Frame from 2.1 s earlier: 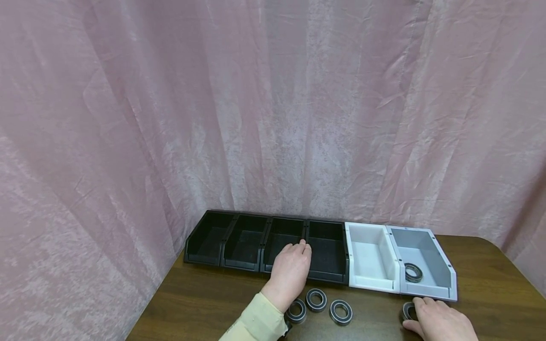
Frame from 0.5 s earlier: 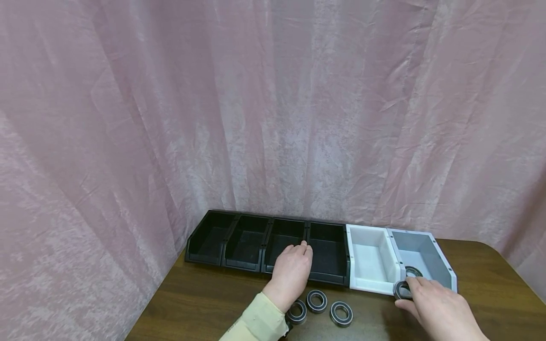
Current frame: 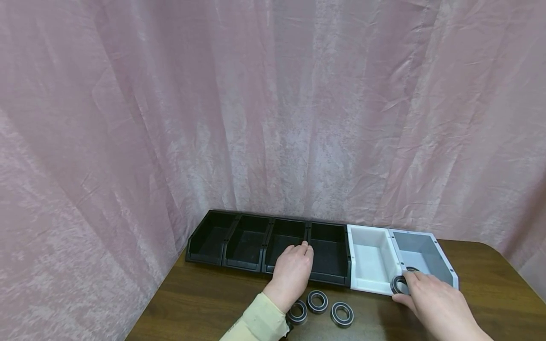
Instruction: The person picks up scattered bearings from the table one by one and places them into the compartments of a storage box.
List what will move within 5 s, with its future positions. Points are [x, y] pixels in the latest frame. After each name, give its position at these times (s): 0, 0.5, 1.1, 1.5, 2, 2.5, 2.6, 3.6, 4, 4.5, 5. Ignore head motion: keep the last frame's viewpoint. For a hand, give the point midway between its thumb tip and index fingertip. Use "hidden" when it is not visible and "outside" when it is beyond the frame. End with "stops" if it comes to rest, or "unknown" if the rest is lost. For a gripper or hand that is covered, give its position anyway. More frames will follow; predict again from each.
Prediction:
metal ball bearing: [401, 285] [398, 280] [387, 268] [382, 262] [377, 260] [373, 260] [372, 260] [370, 264] stops
right hand: [397, 293] [393, 289] [382, 275] [377, 266] [372, 265] [368, 266] [368, 266] [363, 268] stops

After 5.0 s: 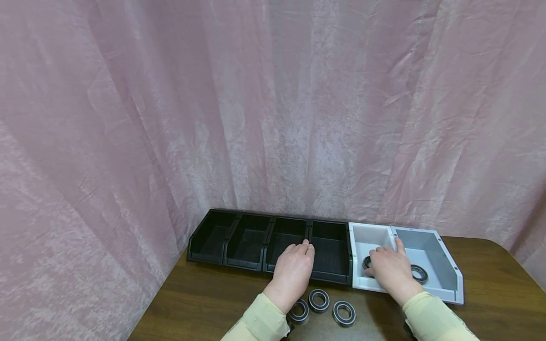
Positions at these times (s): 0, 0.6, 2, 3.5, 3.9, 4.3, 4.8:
left hand: [307, 256] [307, 256] [309, 254] [308, 288] [308, 307] [309, 317] [307, 317]
right hand: [366, 267] [368, 262] [377, 286] [377, 293] [376, 294] unknown

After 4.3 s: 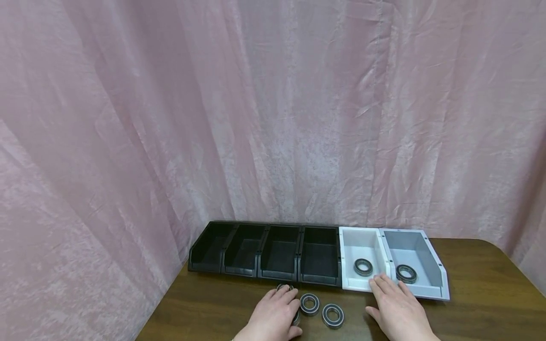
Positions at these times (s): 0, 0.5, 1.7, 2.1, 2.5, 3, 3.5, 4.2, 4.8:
metal ball bearing: [289, 314] [289, 314] [289, 314] [288, 314] [288, 314] [288, 314] [290, 310] [293, 301] [300, 285]
left hand: [298, 319] [297, 320] [290, 316] [290, 317] [289, 316] [288, 316] [291, 311] [295, 303] [300, 285]

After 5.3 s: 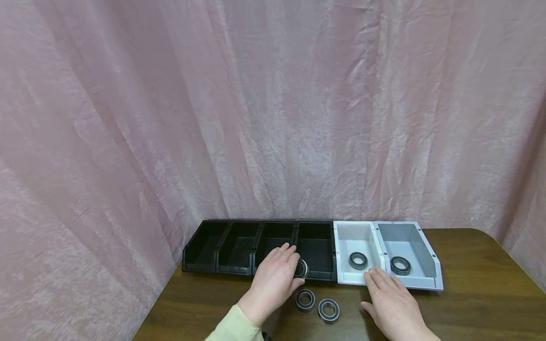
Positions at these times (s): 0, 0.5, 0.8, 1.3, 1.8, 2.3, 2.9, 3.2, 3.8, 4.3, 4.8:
metal ball bearing: [298, 269] [301, 258] [301, 253] [302, 249] [305, 250] [307, 253] [307, 256] stops
left hand: [298, 267] [302, 257] [302, 253] [303, 247] [306, 250] [306, 252] [307, 256] [307, 258] stops

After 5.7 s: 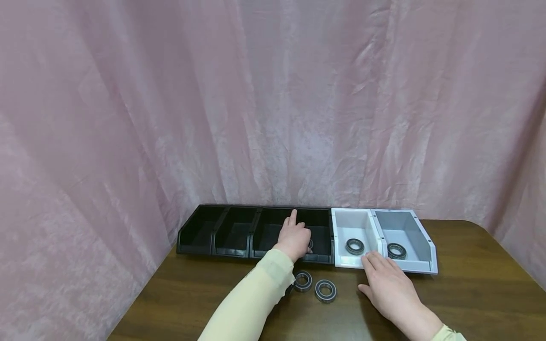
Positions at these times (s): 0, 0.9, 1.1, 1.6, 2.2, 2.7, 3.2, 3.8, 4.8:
left hand: [306, 246] [306, 236] [308, 239] [319, 257] [326, 275] [330, 286] [329, 287] [328, 290] [325, 292]

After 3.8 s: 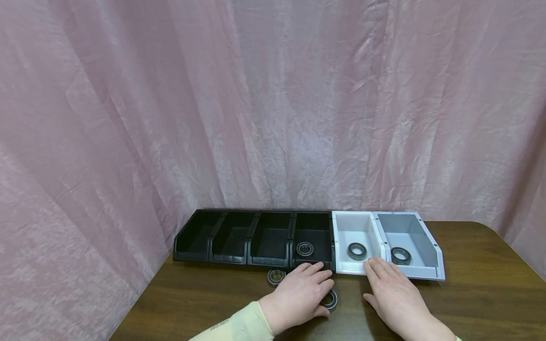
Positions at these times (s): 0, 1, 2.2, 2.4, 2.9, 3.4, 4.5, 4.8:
metal ball bearing: [327, 299] [326, 299] [326, 302] [326, 301] [326, 297] [326, 294] [319, 279] [317, 275]
left hand: [329, 298] [325, 300] [325, 303] [325, 301] [324, 298] [323, 298] [318, 280] [314, 275]

